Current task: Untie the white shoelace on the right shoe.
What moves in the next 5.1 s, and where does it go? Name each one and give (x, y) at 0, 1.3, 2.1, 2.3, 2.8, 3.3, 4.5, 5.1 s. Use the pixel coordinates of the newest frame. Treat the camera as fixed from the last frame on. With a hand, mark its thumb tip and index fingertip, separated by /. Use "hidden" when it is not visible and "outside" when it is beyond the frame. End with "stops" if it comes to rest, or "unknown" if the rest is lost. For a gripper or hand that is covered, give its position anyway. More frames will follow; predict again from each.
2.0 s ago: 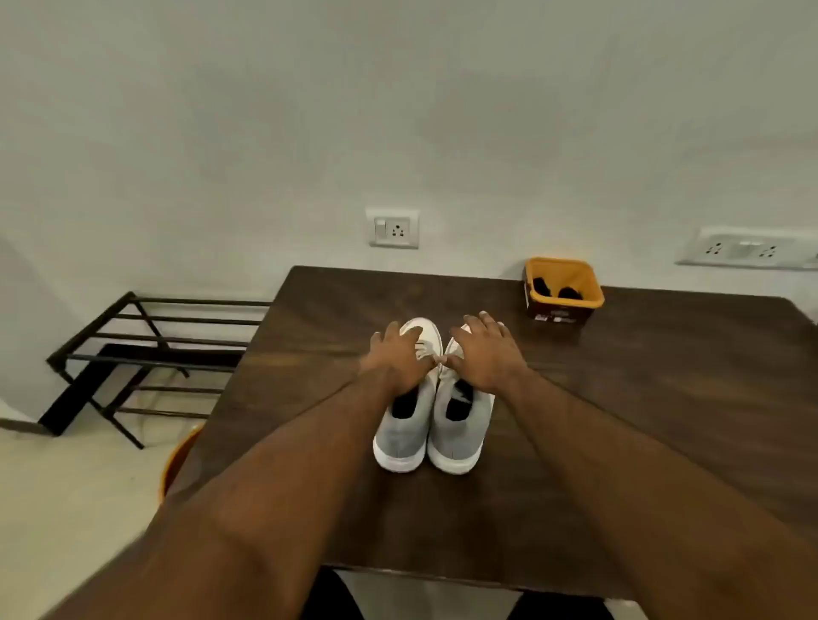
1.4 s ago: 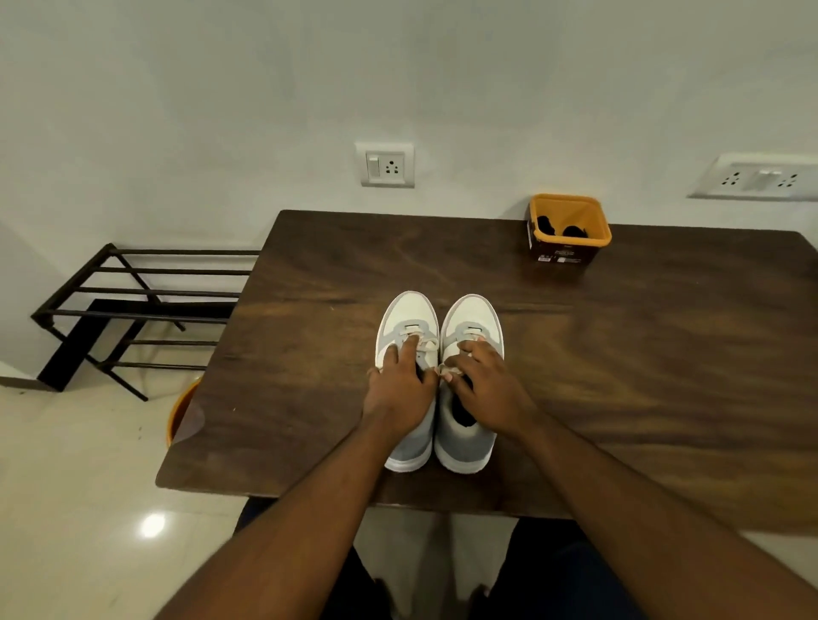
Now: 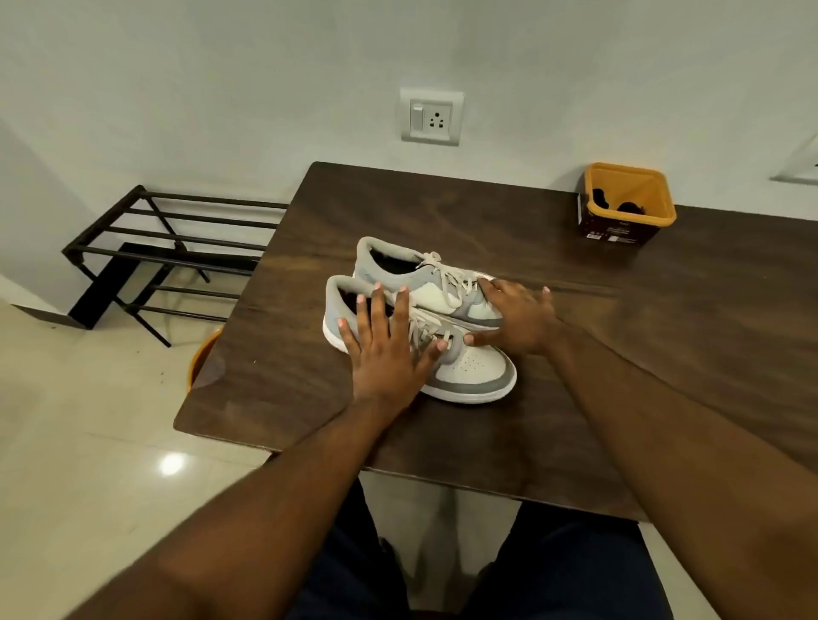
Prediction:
white and grey sneaker: (428, 284) (482, 430) (483, 431) (482, 429) (482, 428) (483, 430) stops
white and grey sneaker: (419, 345) (383, 330) stops
white shoelace: (450, 276) (490, 446) (489, 424) (484, 425) (488, 413) (494, 406) (519, 427) (486, 415)
left hand: (444, 337)/(404, 289) (490, 438)/(466, 353) (498, 442)/(466, 353) (495, 438)/(467, 353) (495, 438)/(467, 354) (496, 441)/(468, 354) (487, 405)/(480, 356) (456, 402)/(455, 388)
right hand: (462, 335)/(481, 277) (490, 402)/(488, 412) (532, 411)/(545, 388) (497, 405)/(496, 398) (531, 401)/(538, 379) (545, 400)/(538, 394) (542, 354)/(531, 326) (497, 402)/(499, 396)

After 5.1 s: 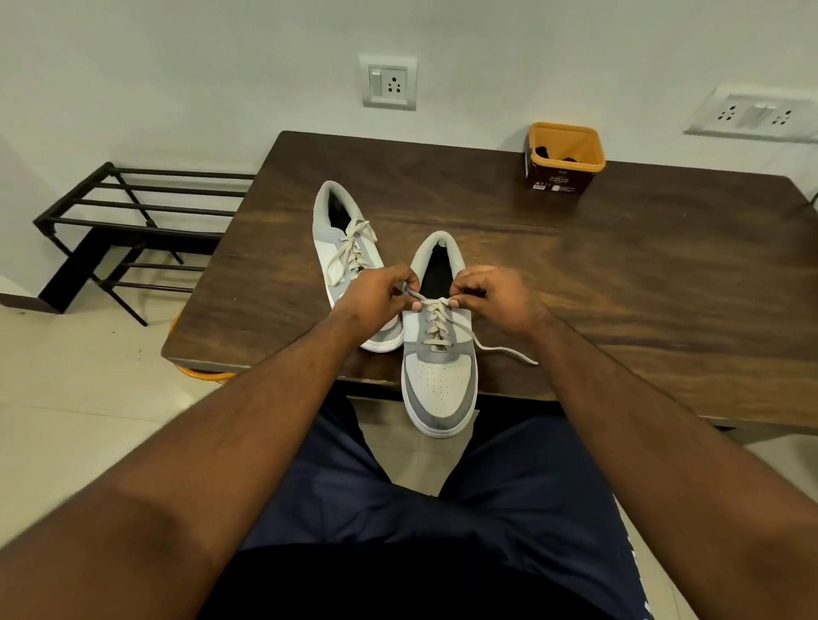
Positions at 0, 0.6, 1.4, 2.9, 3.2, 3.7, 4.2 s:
white shoelace: (442, 317) (444, 313) (448, 312) (446, 302) (430, 298) (431, 313) (440, 317)
left hand: (417, 310)/(415, 294) (436, 314)/(429, 288) (440, 304)/(433, 283) (433, 280)/(433, 280) (394, 263)/(377, 231) (383, 285)/(387, 242) (431, 323)/(412, 288)
right hand: (452, 305)/(453, 300) (457, 288)/(454, 283) (461, 285)/(458, 279) (476, 291)/(451, 274) (446, 301)/(446, 280) (443, 301)/(434, 292) (447, 305)/(438, 304)

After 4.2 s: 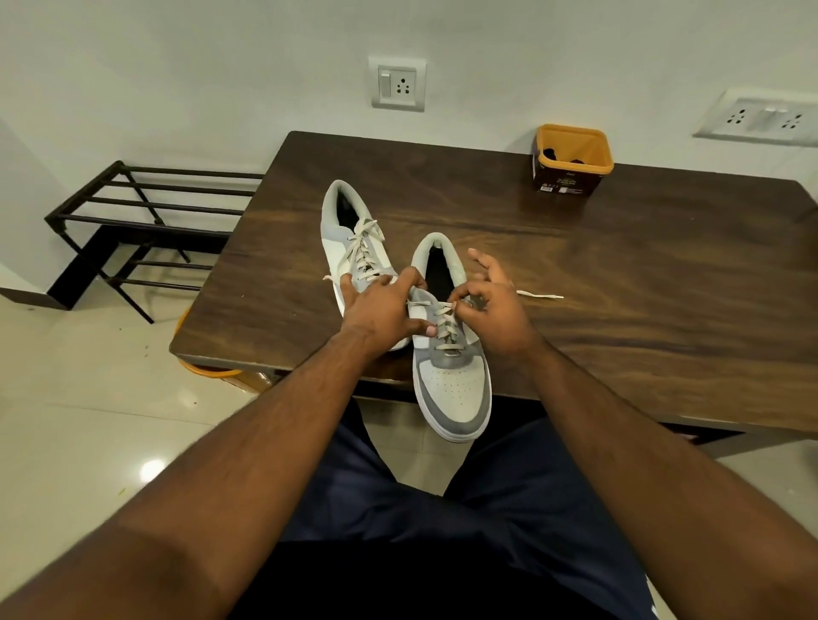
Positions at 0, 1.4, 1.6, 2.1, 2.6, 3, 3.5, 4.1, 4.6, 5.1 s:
white shoelace: (447, 317) (444, 317) (447, 308) (444, 314) (469, 313) (454, 314) (454, 315) (451, 316) (439, 308) (439, 312)
left hand: (439, 322)/(420, 287) (435, 319)/(423, 282) (436, 319)/(422, 285) (436, 320)/(421, 285) (441, 321)/(429, 286) (455, 298)/(450, 301) (458, 292)/(454, 296) (448, 284)/(446, 283) (388, 251)/(377, 231) (360, 244)/(340, 226)
right hand: (455, 305)/(446, 304) (445, 297)/(438, 297) (469, 276)/(460, 281) (445, 289)/(438, 290) (507, 294)/(559, 244) (462, 297)/(453, 274) (459, 284)/(449, 287) (456, 286)/(446, 288) (454, 287)/(447, 283) (457, 286)/(449, 281)

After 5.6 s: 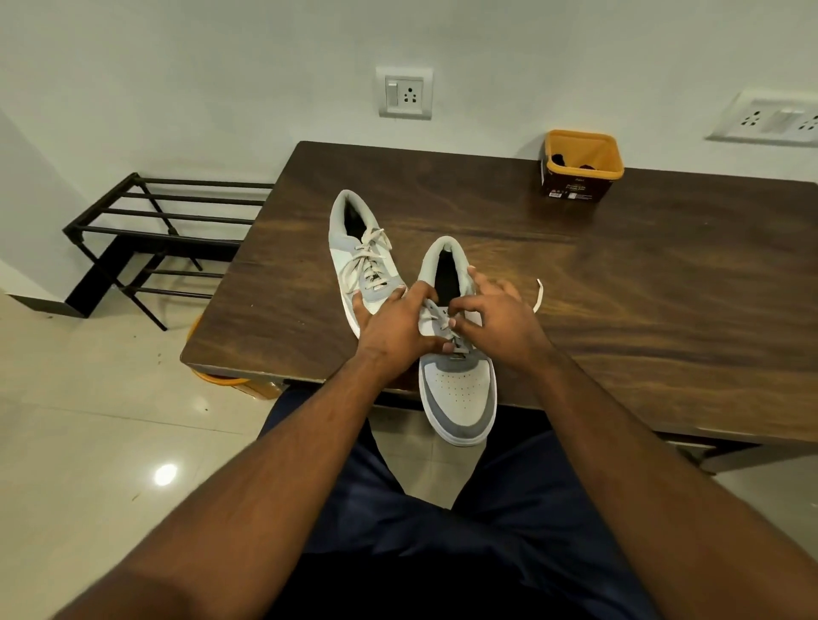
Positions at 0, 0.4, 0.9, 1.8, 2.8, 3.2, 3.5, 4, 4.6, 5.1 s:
white shoelace: (451, 329) (455, 325) (452, 331) (463, 321) (467, 332) (458, 326) (470, 331) (472, 328) (465, 330) (452, 331)
left hand: (455, 339)/(435, 298) (455, 338)/(430, 298) (456, 338)/(430, 299) (457, 341)/(431, 302) (455, 316)/(456, 320) (431, 315)/(429, 309) (467, 309)/(460, 317) (466, 298)/(464, 295) (450, 312)/(452, 274) (455, 334)/(437, 297)
right hand: (452, 317)/(445, 306) (467, 313)/(462, 311) (448, 312)/(444, 314) (493, 283)/(497, 259) (476, 313)/(454, 298) (469, 304)/(469, 295) (473, 306)/(471, 293) (472, 307)/(470, 295) (474, 307)/(464, 291) (450, 327)/(447, 332)

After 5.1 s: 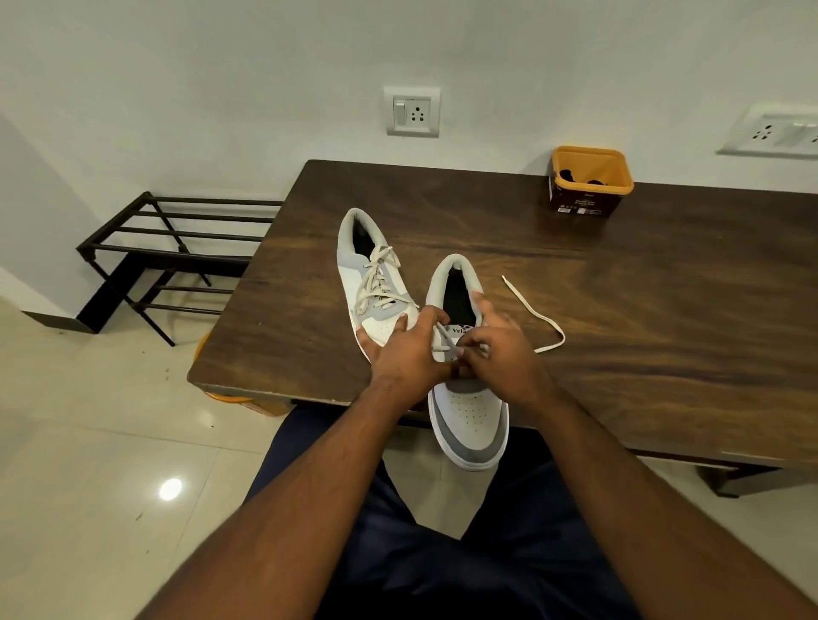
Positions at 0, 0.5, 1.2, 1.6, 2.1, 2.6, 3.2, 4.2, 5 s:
white shoelace: (463, 352) (460, 349) (461, 352) (480, 353) (504, 346) (488, 361) (485, 358) (480, 357) (475, 363)
left hand: (466, 355)/(447, 317) (467, 353)/(445, 321) (466, 357)/(443, 323) (468, 361)/(443, 326) (469, 360)/(442, 326) (474, 351)/(464, 352) (473, 337)/(468, 347) (471, 341)/(468, 339) (491, 408)/(494, 314)
right hand: (461, 347)/(457, 353) (471, 351)/(459, 338) (469, 345)/(463, 344) (508, 321)/(511, 300) (571, 296)/(559, 292) (477, 325)/(467, 311) (476, 331)/(480, 319) (477, 333)/(480, 322) (486, 353)/(482, 346)

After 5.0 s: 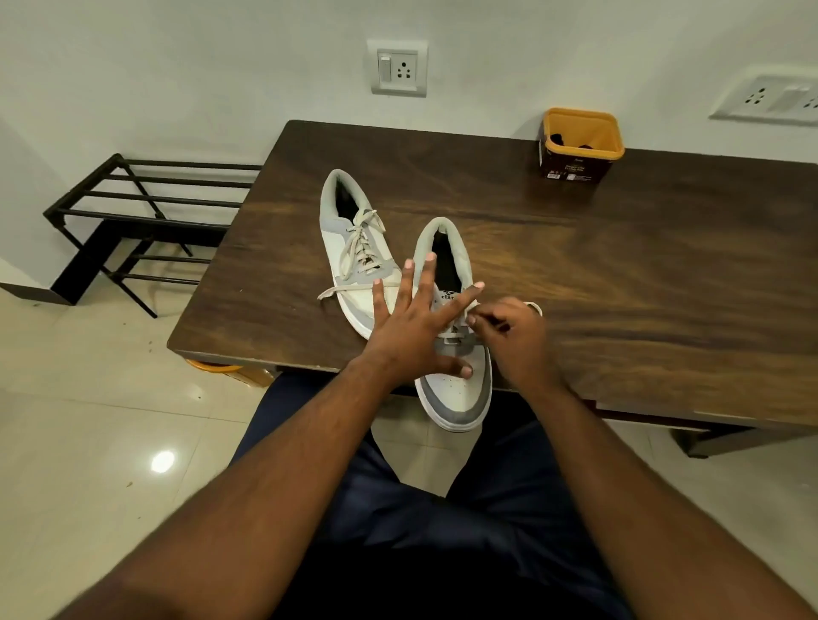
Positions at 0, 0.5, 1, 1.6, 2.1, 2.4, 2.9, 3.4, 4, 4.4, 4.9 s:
white and grey sneaker: (451, 326) (448, 317) (448, 316) (448, 316) (449, 315) (449, 315) (450, 315) (449, 312) stops
white shoelace: (460, 327) (454, 325) (454, 329) (453, 328) (461, 331) (458, 328) (456, 328) (468, 325) (503, 325) (458, 326) (518, 318)
left hand: (474, 371)/(479, 278) (467, 360)/(473, 270) (462, 359)/(469, 267) (465, 362)/(465, 268) (465, 359)/(463, 269) (465, 360)/(460, 267) (465, 359)/(458, 268) (465, 356)/(457, 263) (462, 352)/(455, 260) stops
right hand: (471, 317)/(467, 310) (463, 327)/(458, 327) (458, 335)/(458, 341) (461, 320)/(473, 336) (479, 330)/(484, 331) (485, 318)/(482, 325) (466, 319)/(468, 317) (489, 321)/(487, 312) (571, 310)/(571, 305) (473, 326)/(477, 319) (585, 296)/(582, 300)

